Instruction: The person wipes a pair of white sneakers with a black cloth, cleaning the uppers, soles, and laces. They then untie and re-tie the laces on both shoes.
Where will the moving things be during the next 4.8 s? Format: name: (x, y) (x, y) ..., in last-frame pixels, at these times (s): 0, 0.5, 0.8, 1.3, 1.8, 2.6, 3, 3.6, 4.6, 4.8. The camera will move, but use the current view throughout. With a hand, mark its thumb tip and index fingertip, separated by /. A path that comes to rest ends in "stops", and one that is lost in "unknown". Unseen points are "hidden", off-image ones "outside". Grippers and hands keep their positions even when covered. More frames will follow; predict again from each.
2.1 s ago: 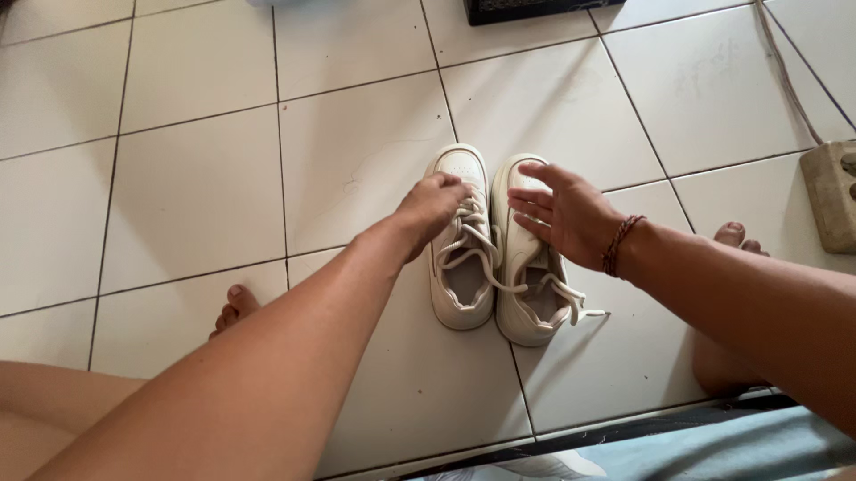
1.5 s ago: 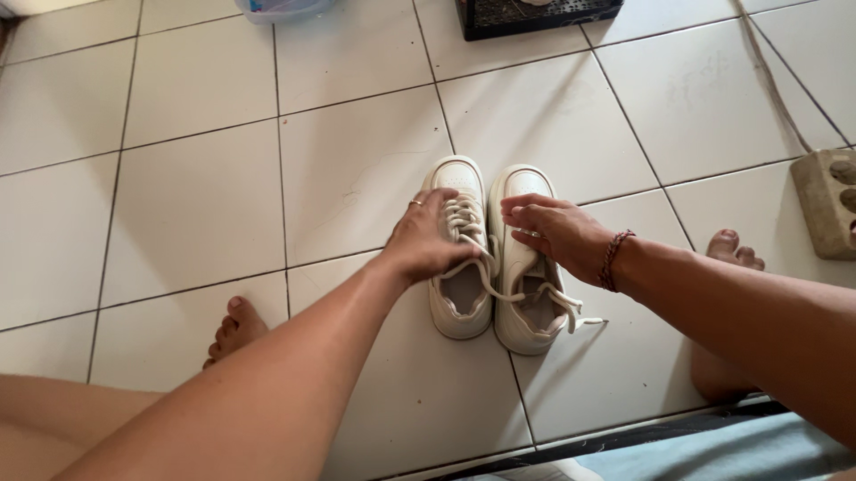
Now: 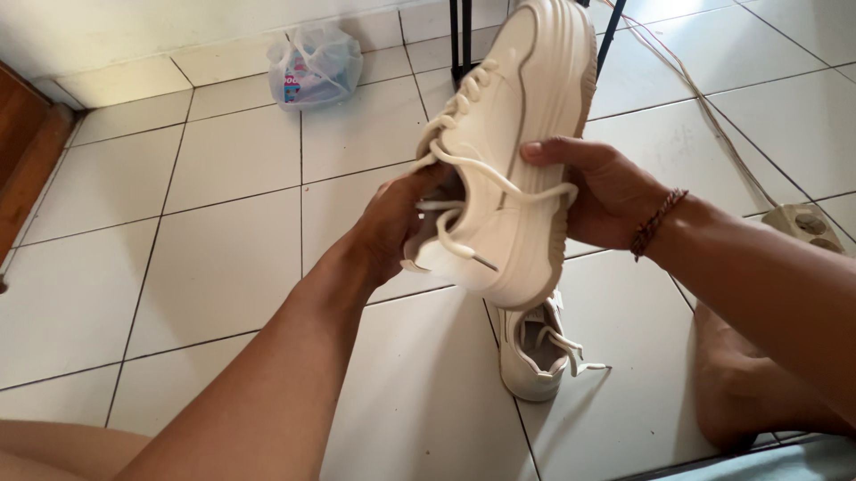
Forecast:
white sneaker: (508, 160) (505, 201) (499, 196) (528, 193) outside (432, 214) (441, 235) (442, 273) (431, 237) (414, 206)
black cloth: hidden hidden hidden hidden hidden (527, 259) (510, 312) (495, 280) (500, 310) (522, 279)
left hand: (442, 169)/(462, 177) (459, 199)/(481, 208) (444, 171)/(471, 199) (469, 201)/(491, 205) (828, 216)/outside (384, 162)/(403, 181) (393, 217)/(410, 230) (397, 216)/(388, 226) (374, 215)/(374, 221) (360, 211)/(375, 209)
right hand: (529, 147)/(500, 154) (524, 187)/(508, 194) (510, 193)/(498, 194) (549, 173)/(534, 178) outside (439, 61)/(424, 37) (469, 240)/(489, 180) (427, 221)/(404, 203) (466, 216)/(464, 215) (544, 140)/(533, 148)

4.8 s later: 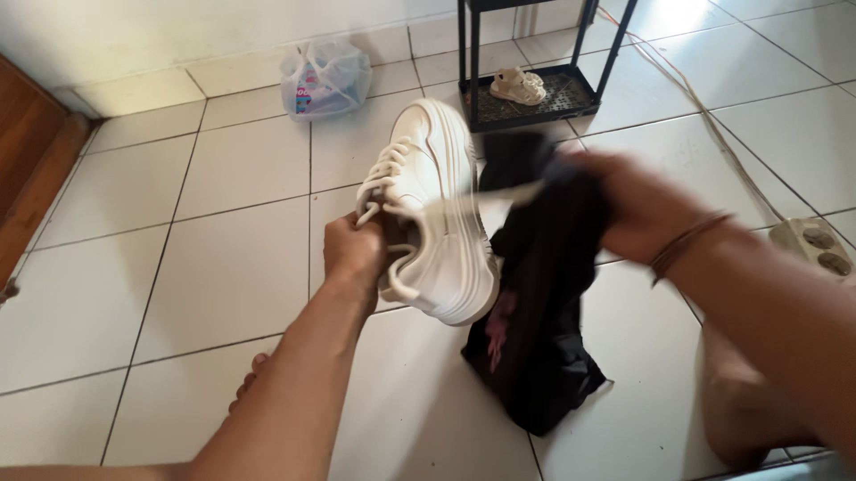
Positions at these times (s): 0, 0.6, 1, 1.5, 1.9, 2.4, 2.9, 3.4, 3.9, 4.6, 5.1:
white sneaker: (431, 214) (457, 191) (514, 203) (452, 268) (448, 286) (477, 303) (456, 244) (382, 207) (457, 235) (401, 211) (460, 188)
black cloth: (542, 287) (556, 243) (538, 351) (527, 261) (518, 235) (484, 206) (569, 274) (515, 299) (529, 229) (534, 321) (527, 327)
left hand: (378, 218)/(392, 216) (400, 217)/(429, 215) (428, 220)/(453, 198) (416, 162)/(464, 175) (413, 176)/(464, 190) (450, 164)/(486, 177) (439, 168)/(460, 180) (353, 133)/(389, 138) (396, 145)/(453, 140) (317, 148)/(362, 134) (436, 111)/(398, 137)
right hand: (564, 147)/(552, 156) (604, 91)/(560, 104) (528, 172)/(511, 185) (476, 237)/(481, 185) (492, 100)/(469, 100) (465, 196)/(491, 157) (551, 154)/(537, 168) (486, 269)/(503, 252) (509, 148)/(496, 131) (471, 230)/(474, 230) (485, 243)/(476, 253)

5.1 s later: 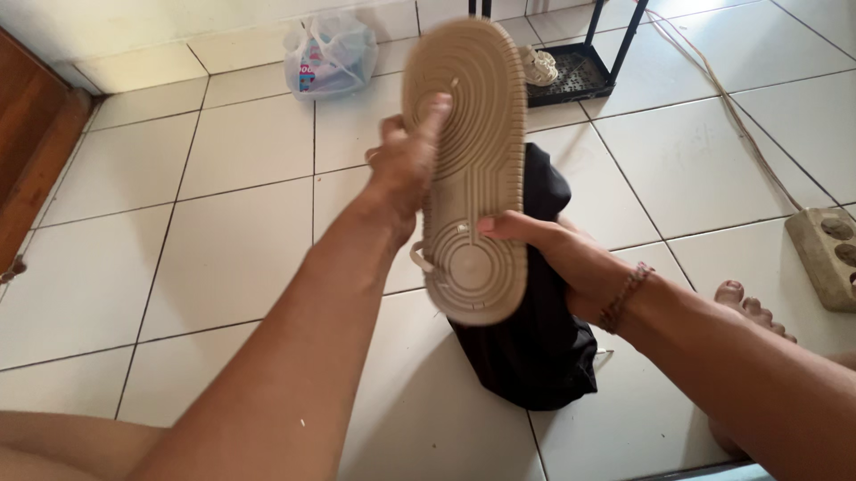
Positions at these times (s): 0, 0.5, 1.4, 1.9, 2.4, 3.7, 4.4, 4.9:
white sneaker: (468, 171) (446, 213) (479, 287) (456, 253) (446, 262) (478, 274) (452, 243) (414, 217)
black cloth: (532, 314) (549, 262) (533, 235) (554, 296) (543, 306) (561, 268) (539, 289) (532, 312)
left hand: (447, 89)/(406, 117) (403, 130)/(433, 147) (464, 155)/(516, 197) (424, 147)/(488, 183) (422, 166)/(472, 196) (472, 175)/(490, 216) (423, 143)/(467, 180) (367, 149)/(409, 183)
right hand: (493, 227)/(483, 238) (554, 157)/(532, 173) (509, 209)/(488, 178) (599, 175)/(574, 182) (577, 254)/(584, 252) (528, 130)/(535, 120) (469, 191)/(492, 168) (448, 281)/(429, 255)

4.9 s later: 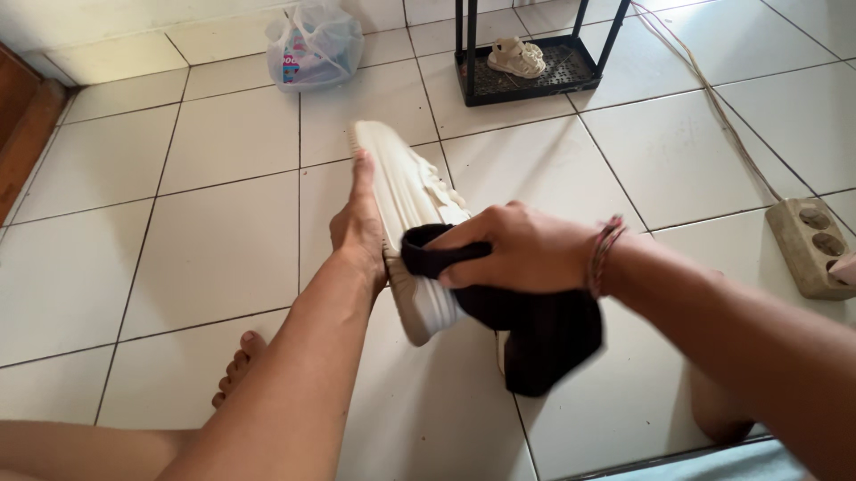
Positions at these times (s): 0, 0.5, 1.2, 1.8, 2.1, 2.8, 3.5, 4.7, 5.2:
white sneaker: (408, 214) (452, 253) (415, 206) (451, 208) (473, 223) (438, 219) (461, 256) (465, 198) (469, 192)
black cloth: (528, 310) (526, 305) (517, 237) (561, 318) (567, 327) (551, 265) (533, 211) (545, 254) (550, 249)
left hand: (359, 144)/(403, 179) (439, 166)/(431, 204) (335, 137)/(416, 130) (375, 141)/(451, 152) (427, 154)/(428, 184) (405, 149)/(406, 163) (454, 189)/(401, 178) (439, 161)/(414, 127) (478, 191)/(411, 112)
right hand: (443, 279)/(423, 253) (441, 209)/(443, 178) (468, 171)/(482, 147) (490, 241)/(485, 233) (505, 227)/(514, 226) (530, 149)/(533, 126) (512, 188)/(490, 174) (476, 235)/(490, 219) (495, 212)/(501, 206)

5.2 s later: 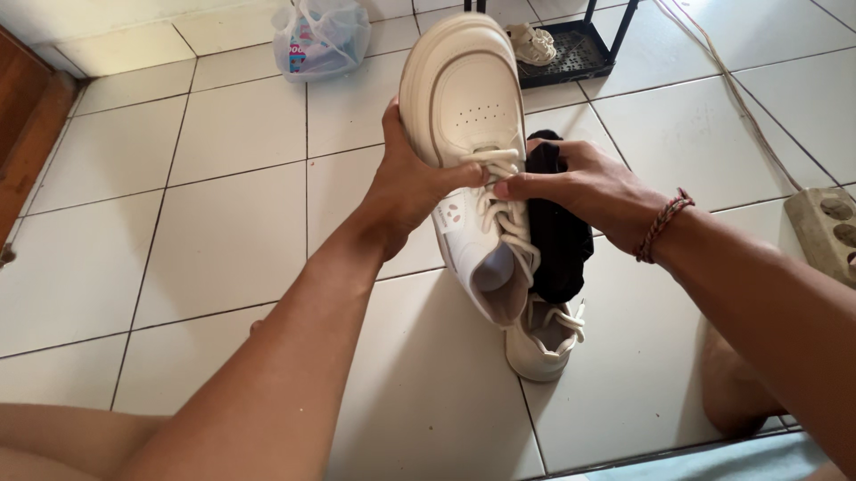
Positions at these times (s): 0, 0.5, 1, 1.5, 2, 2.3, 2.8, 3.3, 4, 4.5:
white sneaker: (475, 174) (467, 213) (406, 169) (417, 187) (466, 248) (473, 241) (475, 234) (447, 181) (475, 187) (470, 185)
black cloth: (558, 230) (553, 187) (510, 211) (511, 221) (543, 143) (542, 158) (544, 155) (525, 211) (555, 175) (526, 240)
left hand: (485, 172)/(415, 92) (462, 165)/(415, 143) (379, 122)/(391, 116) (404, 142)/(406, 120) (485, 194)/(447, 124) (487, 202)/(466, 139) (473, 198)/(436, 134) (441, 157)/(384, 105) (459, 163)/(452, 174) (452, 168)/(432, 165)
right hand: (501, 193)/(508, 188) (556, 113)/(567, 61) (503, 186)/(476, 158) (512, 206)/(490, 181) (496, 137)/(498, 94) (538, 111)/(548, 85) (546, 128)/(540, 78) (495, 183)/(483, 185) (575, 106)/(560, 116) (505, 196)/(511, 202)

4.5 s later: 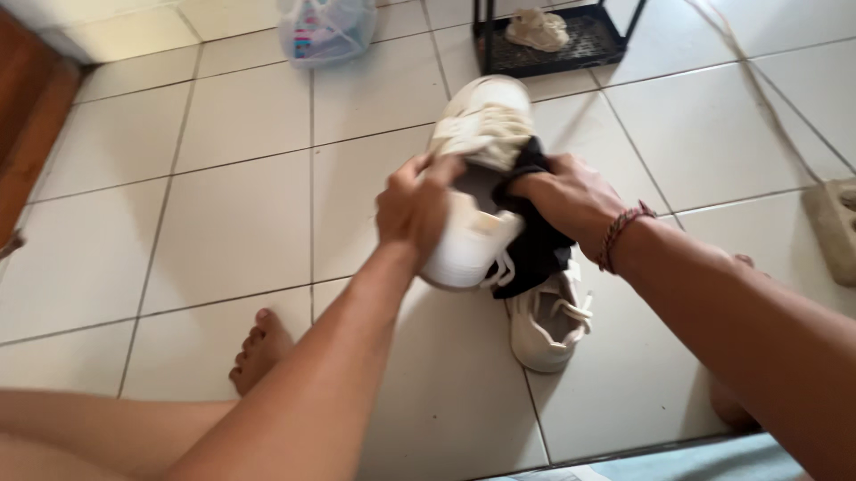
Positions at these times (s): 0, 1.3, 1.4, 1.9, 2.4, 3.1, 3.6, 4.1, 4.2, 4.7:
white sneaker: (475, 180) (442, 304) stops
white sneaker: (547, 307) (547, 307) (547, 307) (547, 307) (585, 229) (549, 157) (520, 149) (487, 132) (488, 138) (502, 106)
black cloth: (532, 234) (557, 158) (570, 168) (698, 175) (686, 171) (613, 173) (622, 177) (526, 268) (538, 243) (570, 229)
left hand: (456, 162)/(435, 158) (536, 169)/(543, 147) (552, 134)/(557, 114) (530, 285)/(518, 288) (500, 254)/(502, 247) (492, 159)/(513, 117) (470, 159)/(477, 129) (431, 150)/(433, 134) (439, 150)/(442, 132) (435, 140)/(436, 95)
right hand: (510, 190)/(517, 195) (608, 70)/(575, 72) (606, 74)/(574, 64) (745, 146)/(737, 118) (712, 125)/(737, 83) (628, 111)/(617, 78) (625, 115)/(624, 86) (524, 208)/(517, 180) (536, 188)/(536, 166) (602, 126)/(590, 133)

